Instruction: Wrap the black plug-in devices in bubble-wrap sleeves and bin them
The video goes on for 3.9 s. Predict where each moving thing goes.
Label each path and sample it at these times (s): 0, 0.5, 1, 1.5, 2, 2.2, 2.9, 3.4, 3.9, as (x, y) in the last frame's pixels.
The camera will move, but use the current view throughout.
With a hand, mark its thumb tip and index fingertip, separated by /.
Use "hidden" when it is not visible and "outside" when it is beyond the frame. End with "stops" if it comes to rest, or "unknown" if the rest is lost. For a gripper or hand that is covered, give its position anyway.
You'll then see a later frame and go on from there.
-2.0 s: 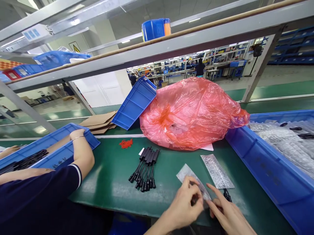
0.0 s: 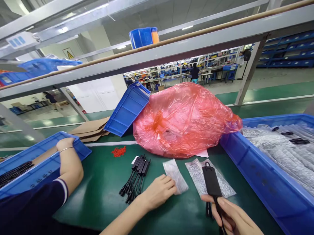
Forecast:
black plug-in device: (195, 185) (200, 190) (189, 203) (189, 199) (186, 195) (189, 183) (194, 180) stops
bubble-wrap sleeve: (175, 176) (169, 179) (167, 182) (165, 182) (179, 186) (187, 179) (193, 178) stops
black plug-in device: hidden hidden hidden hidden hidden hidden (151, 171) (218, 174) hidden
left hand: (174, 188)/(173, 188) (178, 197)/(178, 195) (177, 189)/(174, 191) (177, 188)/(176, 191) (186, 205)/(187, 208) (177, 194)/(178, 196) (150, 180)/(150, 186) (173, 139)/(174, 141) (167, 141)/(167, 142)

